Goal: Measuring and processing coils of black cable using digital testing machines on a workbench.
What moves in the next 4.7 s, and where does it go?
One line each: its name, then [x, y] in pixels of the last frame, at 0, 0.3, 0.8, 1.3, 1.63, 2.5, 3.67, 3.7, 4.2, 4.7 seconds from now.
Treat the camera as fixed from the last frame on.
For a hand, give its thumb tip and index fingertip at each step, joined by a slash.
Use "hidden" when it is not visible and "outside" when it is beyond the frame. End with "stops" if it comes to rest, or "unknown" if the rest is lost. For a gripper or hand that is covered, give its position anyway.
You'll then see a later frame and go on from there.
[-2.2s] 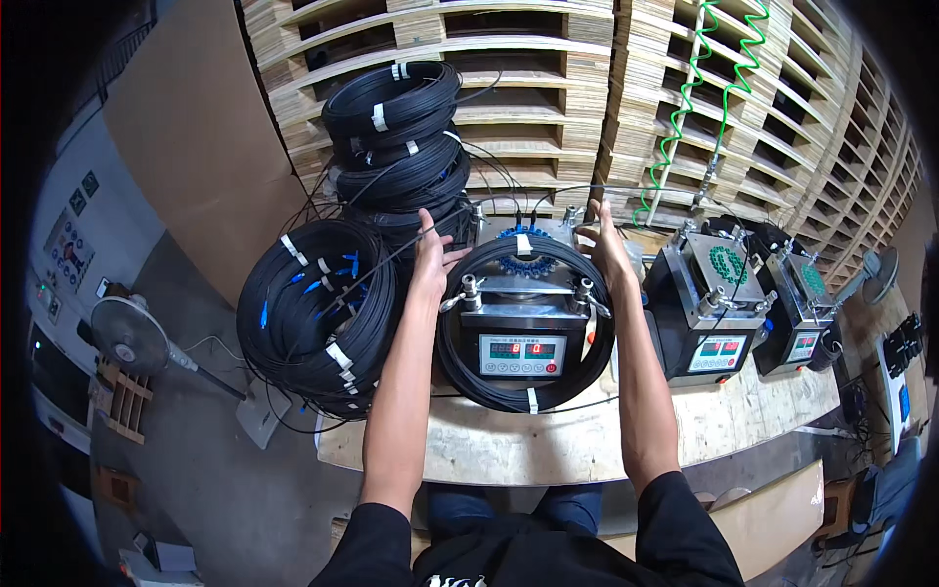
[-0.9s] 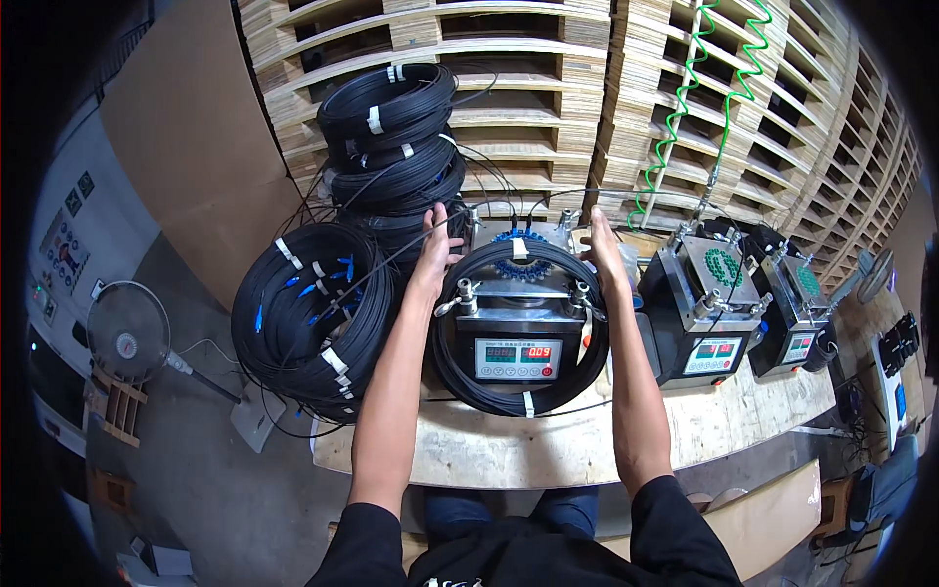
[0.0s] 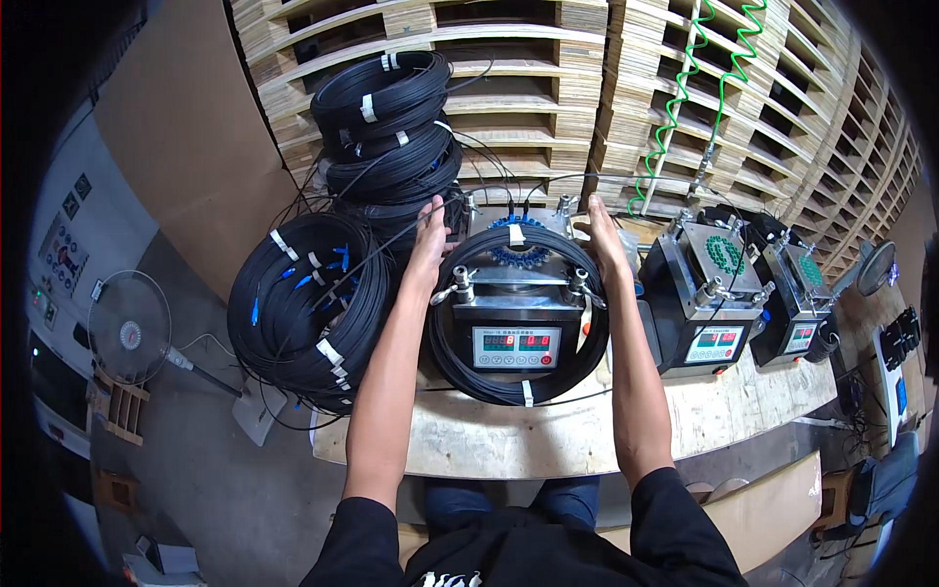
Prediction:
left hand: [437, 195]/[432, 207] [445, 197]/[442, 201] [442, 203]/[437, 208] [448, 203]/[446, 206] [449, 200]/[445, 202] [463, 200]/[454, 200] [464, 207]/[464, 206] [465, 206]/[465, 205] [464, 205]/[457, 207] [464, 202]/[455, 199]
right hand: [594, 195]/[595, 199] [594, 196]/[593, 198] [583, 198]/[579, 201] [580, 201]/[579, 199] [580, 201]/[579, 200] [571, 204]/[570, 199] [580, 208]/[576, 199] [581, 208]/[578, 198] [578, 212]/[574, 202] [579, 204]/[575, 202]

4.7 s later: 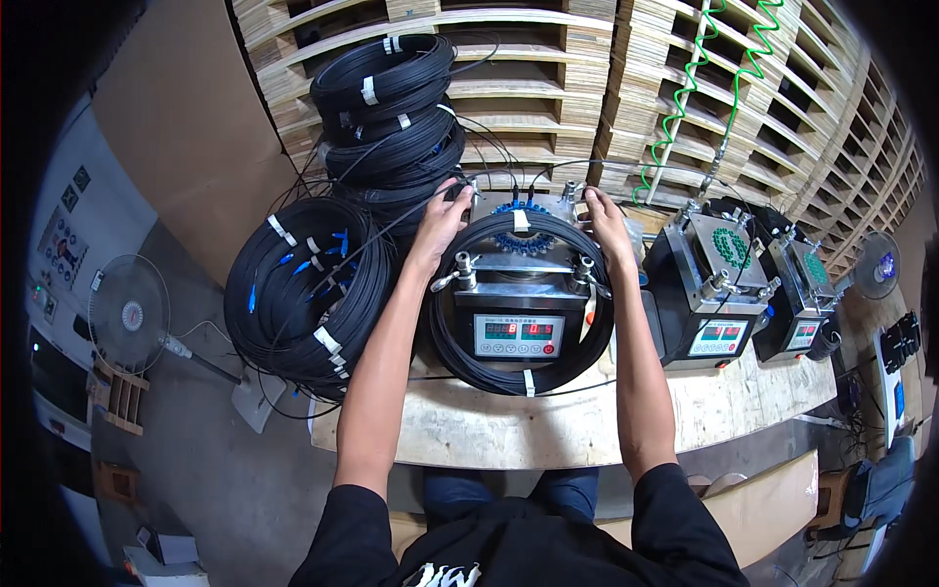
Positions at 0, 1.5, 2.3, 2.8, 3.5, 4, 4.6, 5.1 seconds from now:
left hand: [468, 186]/[459, 184] [471, 183]/[448, 177] [467, 184]/[442, 182] [465, 180]/[444, 174] [450, 180]/[434, 174] [444, 181]/[433, 182] [454, 183]/[442, 182] [461, 182]/[445, 176]
right hand: [586, 191]/[581, 189] [577, 189]/[583, 187] [578, 192]/[588, 184] [598, 183]/[596, 182] [601, 179]/[592, 184] [591, 183]/[591, 173] [588, 182]/[589, 173] [597, 180]/[597, 174]

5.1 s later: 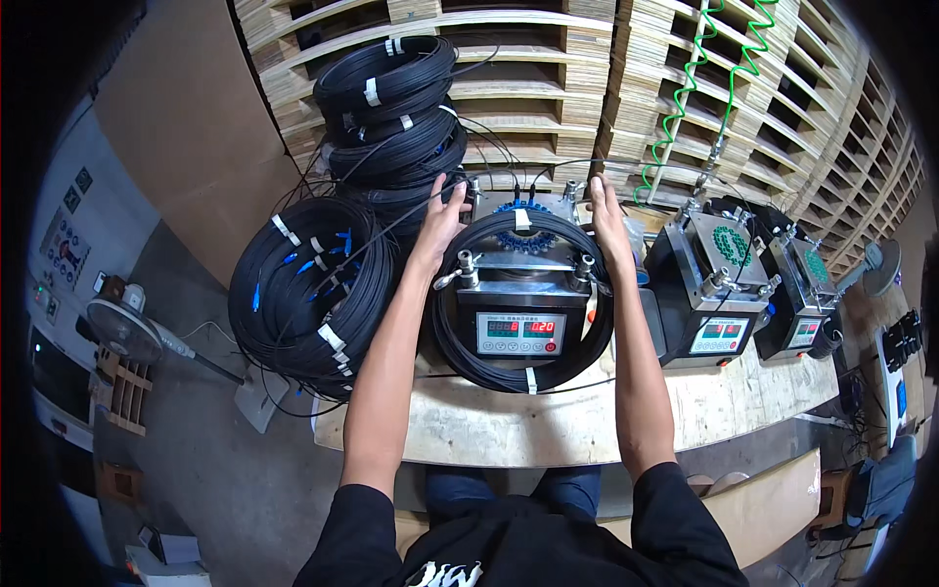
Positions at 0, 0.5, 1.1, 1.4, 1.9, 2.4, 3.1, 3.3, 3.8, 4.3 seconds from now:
left hand: [462, 182]/[445, 176] [435, 179]/[422, 181] [428, 176]/[428, 185] [442, 176]/[438, 179] [435, 178]/[427, 182] [442, 181]/[431, 188] [454, 182]/[449, 183] [453, 183]/[440, 180] [438, 178]/[433, 185] [441, 175]/[443, 181]
right hand: [596, 179]/[596, 173] [615, 181]/[605, 183] [617, 179]/[602, 182] [620, 181]/[605, 188] [613, 181]/[596, 182] [597, 184]/[583, 193] [588, 186]/[585, 181] [597, 184]/[590, 178] [597, 183]/[595, 184] [607, 184]/[601, 186]

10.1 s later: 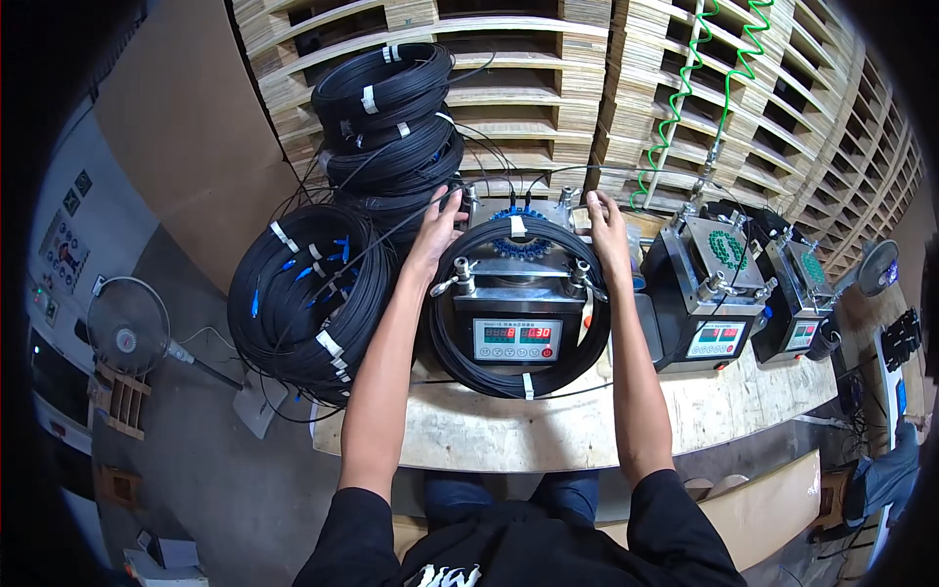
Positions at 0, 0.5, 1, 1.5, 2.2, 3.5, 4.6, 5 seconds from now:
left hand: [457, 192]/[446, 190] [446, 192]/[437, 190] [443, 190]/[442, 195] [447, 196]/[444, 194] [449, 197]/[448, 199] [454, 180]/[464, 185] [455, 172]/[471, 176] [456, 184]/[465, 186]
right hand: [592, 192]/[593, 188] [591, 193]/[587, 191] [590, 193]/[591, 190] [570, 178]/[580, 199] [582, 185]/[580, 182] [577, 182]/[560, 190] [590, 210]/[583, 210] [595, 215]/[586, 213]

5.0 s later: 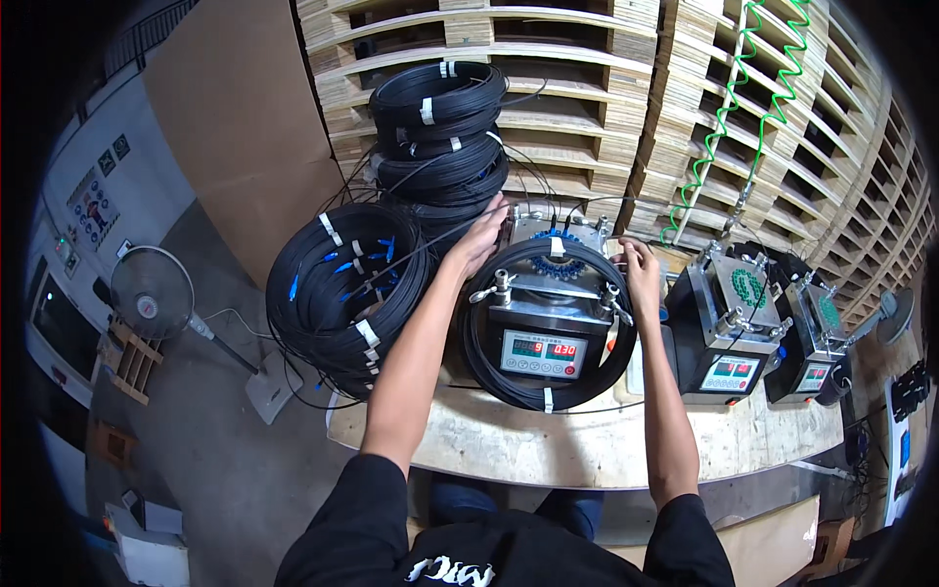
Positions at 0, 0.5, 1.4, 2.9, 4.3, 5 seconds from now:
left hand: [502, 200]/[508, 203] [482, 292]/[480, 279] [537, 290]/[523, 284] [514, 280]/[492, 250] [533, 215]/[511, 198] [546, 236]/[536, 228]
right hand: [627, 243]/[619, 241] [630, 305]/[630, 308] [626, 305]/[631, 313] [593, 260]/[590, 248] [562, 226]/[567, 219] [578, 245]/[586, 237]

